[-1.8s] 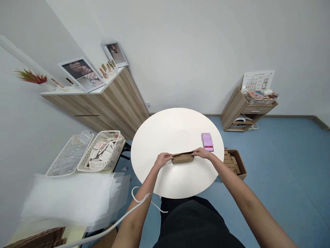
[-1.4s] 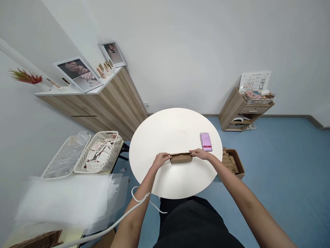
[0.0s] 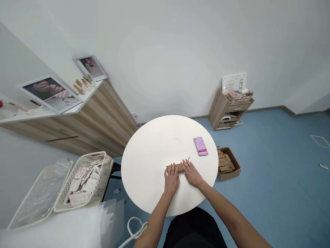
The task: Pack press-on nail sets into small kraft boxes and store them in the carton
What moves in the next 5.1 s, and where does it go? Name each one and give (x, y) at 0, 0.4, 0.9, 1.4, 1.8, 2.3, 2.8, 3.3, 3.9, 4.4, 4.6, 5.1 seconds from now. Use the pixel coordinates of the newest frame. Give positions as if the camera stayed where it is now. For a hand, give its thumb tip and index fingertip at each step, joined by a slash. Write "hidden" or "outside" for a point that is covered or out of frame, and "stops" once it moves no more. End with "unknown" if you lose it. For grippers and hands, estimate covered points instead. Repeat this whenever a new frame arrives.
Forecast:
small folded kraft box: (179, 167) (189, 169) (253, 176) (250, 172) (235, 169) (226, 166) (234, 167) (247, 171) hidden hidden hidden hidden
left hand: (176, 175)/(178, 164) (182, 172)/(184, 166) (244, 179)/(243, 171) (244, 174)/(241, 172) (232, 168)/(231, 168) (224, 168)/(222, 166) (235, 171)/(232, 167) (217, 186)/(214, 180) outside outside outside (60, 228)/(54, 217)
right hand: (187, 173)/(180, 163) (195, 172)/(193, 160) (261, 184)/(255, 173) (258, 177)/(249, 169) (239, 171)/(236, 167) (230, 169)/(228, 165) (234, 172)/(231, 167) (236, 172)/(230, 169) (189, 219)/(186, 217) (115, 236)/(112, 234) (96, 213)/(93, 208) (68, 180)/(58, 176)

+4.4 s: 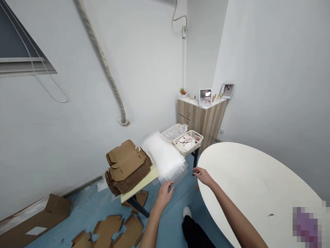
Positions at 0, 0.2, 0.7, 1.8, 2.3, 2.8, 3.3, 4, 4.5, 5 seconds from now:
clear hinged plastic case: hidden hidden (183, 126) (178, 138) (193, 149) (227, 171) (229, 186) stops
left hand: (173, 186)/(175, 183) (170, 168)/(172, 165) (171, 146)/(172, 140) (175, 134)/(177, 134) (192, 145)/(194, 145) (218, 163)/(222, 168) (222, 176)/(221, 176) (189, 148)/(188, 144) (189, 148)/(188, 144) (185, 142)/(188, 138)
right hand: (195, 173)/(192, 170) (190, 155)/(188, 151) (184, 131)/(182, 127) (176, 135)/(176, 134) (193, 149)/(194, 146) (242, 175)/(238, 177) (240, 193)/(239, 196) (203, 146)/(204, 144) (188, 138)/(191, 135) (188, 142)/(190, 139)

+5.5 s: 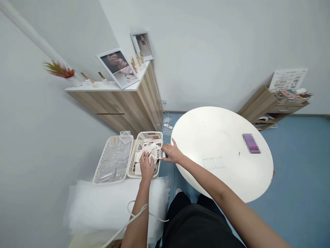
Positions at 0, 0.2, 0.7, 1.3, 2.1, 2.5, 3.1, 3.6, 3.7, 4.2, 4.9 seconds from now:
clear hinged plastic case: (213, 163) (213, 163) (213, 163) (215, 162) (217, 161) (219, 160) (218, 160) (218, 154) (218, 154) (219, 152) (219, 152)
card of press-on nails: (159, 154) (173, 158) (213, 174) (220, 162) (219, 161) (220, 159) (221, 156) (222, 153) (222, 154) (222, 158) (220, 165)
left hand: (153, 157)/(150, 151) (171, 154)/(168, 151) (214, 170)/(209, 168) (210, 170)/(206, 162) (213, 161)/(210, 159) (227, 175)/(225, 164) (221, 172)/(220, 161) (218, 168)/(214, 157) (219, 167)/(216, 156) (195, 177)/(191, 169) (144, 224)/(143, 212)
right hand: (162, 158)/(161, 150) (175, 164)/(173, 154) (217, 172)/(218, 173) (225, 160)/(225, 161) (227, 161)/(224, 163) (230, 165)/(223, 158) (223, 165)/(217, 155) (219, 155)/(221, 147) (222, 159)/(219, 150) (215, 158)/(209, 152) (158, 206)/(150, 201)

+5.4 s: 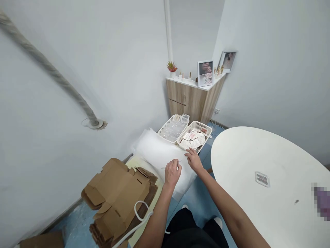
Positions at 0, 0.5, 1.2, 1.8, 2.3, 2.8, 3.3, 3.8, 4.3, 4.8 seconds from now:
clear hinged plastic case: (262, 179) (262, 179) (266, 177) (272, 175) (294, 180) (281, 186) (299, 192) (299, 192) (299, 194) (295, 194)
card of press-on nails: (262, 179) (266, 178) (269, 177) (270, 175) (283, 181) hidden hidden hidden hidden hidden
white foam wrapping sheet: (164, 157) (223, 166) (242, 178) (234, 169) (258, 177) (261, 179) (265, 181) (263, 179) (263, 183) (259, 186)
left hand: (177, 165)/(179, 163) (234, 184)/(241, 186) (251, 201)/(250, 199) (245, 196)/(242, 179) (254, 196)/(263, 184) (249, 197)/(254, 193) (252, 191)/(255, 194) (256, 185)/(257, 185) (252, 197)/(263, 192) (256, 194)/(262, 190)
right hand: (189, 158)/(184, 155) (259, 178)/(249, 170) (272, 188)/(268, 177) (266, 181)/(270, 172) (276, 186)/(283, 175) (262, 193)/(263, 180) (268, 210)/(270, 200) (273, 198)/(273, 200) (273, 199)/(270, 194) (268, 198)/(261, 191)

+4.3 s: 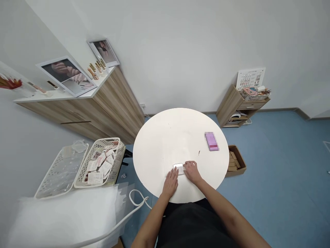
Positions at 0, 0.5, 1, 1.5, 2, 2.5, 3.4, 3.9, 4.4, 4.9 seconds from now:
white foam wrapping sheet: (179, 160) (178, 165) (176, 170) (175, 165) (176, 165) (177, 171) (177, 160) (171, 161) (170, 161) (175, 158)
left hand: (174, 180)/(179, 169) (176, 175)/(179, 168) (174, 173)/(175, 172) (172, 164)/(172, 163) (176, 172)/(176, 162) (176, 177)/(175, 170) (173, 170)/(175, 161) (174, 174)/(178, 164) (163, 163)/(163, 163) (173, 165)/(175, 162)
right hand: (185, 170)/(183, 167) (183, 171)/(178, 169) (181, 171)/(179, 170) (180, 164)/(179, 161) (179, 172)/(175, 163) (181, 176)/(178, 170) (187, 158)/(192, 158) (178, 164)/(176, 159) (180, 167)/(175, 166) (179, 168)/(175, 167)

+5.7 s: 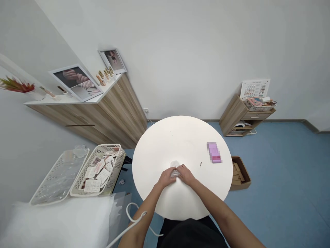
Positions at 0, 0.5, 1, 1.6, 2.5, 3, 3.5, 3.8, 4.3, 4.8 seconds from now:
white foam wrapping sheet: (175, 170) (175, 162) (176, 161) (178, 159) stops
flat kraft box blank: hidden hidden hidden outside outside outside hidden hidden (135, 188) (168, 185)
left hand: (174, 177)/(177, 168) (177, 176)/(178, 165) (177, 174)/(179, 164) (159, 198)/(159, 190) outside outside unknown
right hand: (179, 174)/(174, 171) (177, 159)/(178, 161) (183, 166)/(179, 163) (180, 169)/(179, 161) outside outside unknown

